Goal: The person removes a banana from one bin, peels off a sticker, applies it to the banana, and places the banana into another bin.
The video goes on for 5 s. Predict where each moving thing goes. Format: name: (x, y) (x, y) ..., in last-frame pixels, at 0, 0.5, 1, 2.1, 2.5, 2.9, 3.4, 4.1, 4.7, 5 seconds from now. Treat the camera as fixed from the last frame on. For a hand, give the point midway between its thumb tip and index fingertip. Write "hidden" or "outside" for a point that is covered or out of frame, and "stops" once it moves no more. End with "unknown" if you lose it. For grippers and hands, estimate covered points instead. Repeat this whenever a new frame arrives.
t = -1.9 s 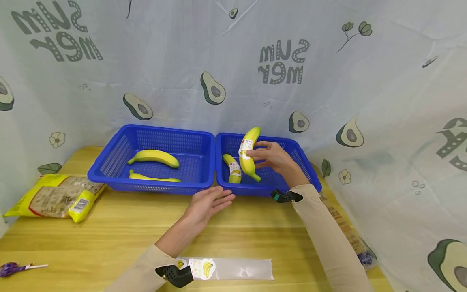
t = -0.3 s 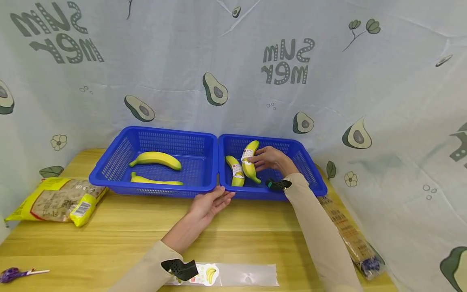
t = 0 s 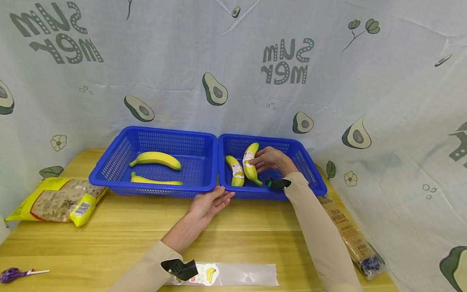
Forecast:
yellow banana: (250, 163) (251, 167) (250, 167) (252, 172) stops
left hand: (232, 189) (232, 189) (232, 189) (232, 191) (237, 199) (218, 206) (175, 191) (136, 188) (107, 181) (99, 177)
right hand: (261, 159) (261, 165) (260, 167) (262, 159) (261, 154) (256, 151) (246, 154) (221, 151) (200, 146) (194, 146)

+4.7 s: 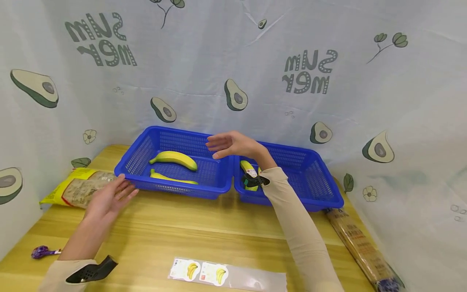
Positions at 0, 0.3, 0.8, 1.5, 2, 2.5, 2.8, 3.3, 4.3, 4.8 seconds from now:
yellow banana: (175, 157) (175, 157) (175, 157) (175, 157) (175, 157) (174, 156) (174, 157) (172, 153) (188, 137) (201, 141)
left hand: (130, 175) (124, 170) stops
right hand: (218, 148) (212, 148) (199, 146) (194, 151) (195, 152) (196, 161) (197, 163) (196, 153) (217, 135) (232, 138)

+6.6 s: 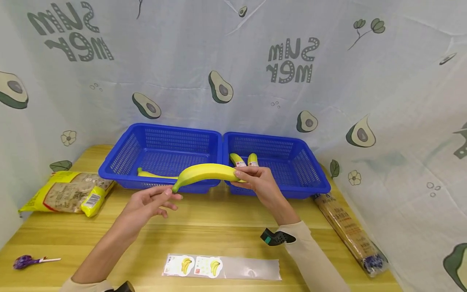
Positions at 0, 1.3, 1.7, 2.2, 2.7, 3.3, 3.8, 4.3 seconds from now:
yellow banana: (207, 171) (210, 202) (212, 207) (213, 212) (215, 215) (217, 217) stops
left hand: (180, 191) (187, 216) (189, 222) (190, 231) (191, 236) (193, 237) (194, 238) (190, 253)
right hand: (242, 172) (247, 210) (246, 215) (245, 219) (247, 223) stops

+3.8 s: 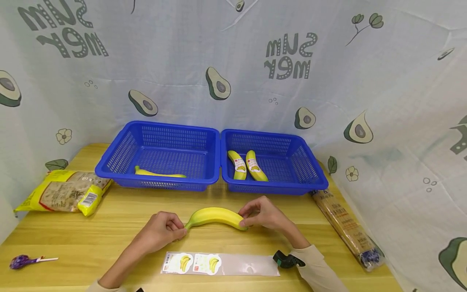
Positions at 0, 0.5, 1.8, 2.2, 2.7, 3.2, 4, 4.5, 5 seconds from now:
white banana sticker: (207, 264) (207, 264) (219, 258) (226, 251) (230, 244) (234, 242) (233, 245) (235, 247) (231, 243)
sticker backing strip: (221, 264) (221, 264) (233, 260) (238, 251) (235, 242) (240, 241) (241, 246) stops
left hand: (193, 236) (189, 251) (209, 258) (219, 250) (223, 245) (227, 241) (227, 244) (226, 253) (223, 255)
right hand: (248, 222) (248, 222) (253, 211) (238, 233) (230, 239) (231, 238) (235, 244) (238, 239) (239, 234)

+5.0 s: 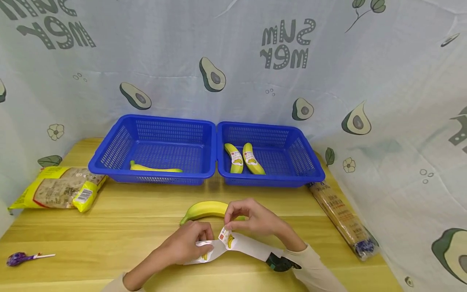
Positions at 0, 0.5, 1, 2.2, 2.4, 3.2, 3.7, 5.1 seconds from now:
white banana sticker: (227, 238) (231, 237) (230, 230) (216, 207) stops
sticker backing strip: (237, 243) (236, 251) stops
left hand: (219, 249) (218, 256) (227, 237) (209, 212) stops
right hand: (234, 229) (234, 227) (228, 222) (231, 201) (231, 201) (231, 203) (231, 202) (221, 211)

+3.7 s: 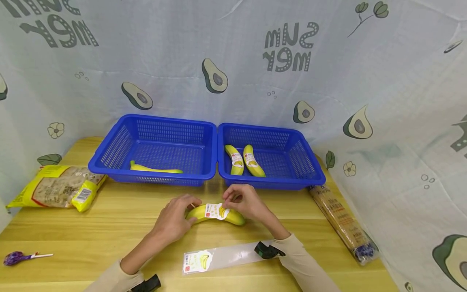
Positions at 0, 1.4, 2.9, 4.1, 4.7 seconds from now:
right hand: (232, 204) (221, 213) (232, 212) (219, 214) (220, 214)

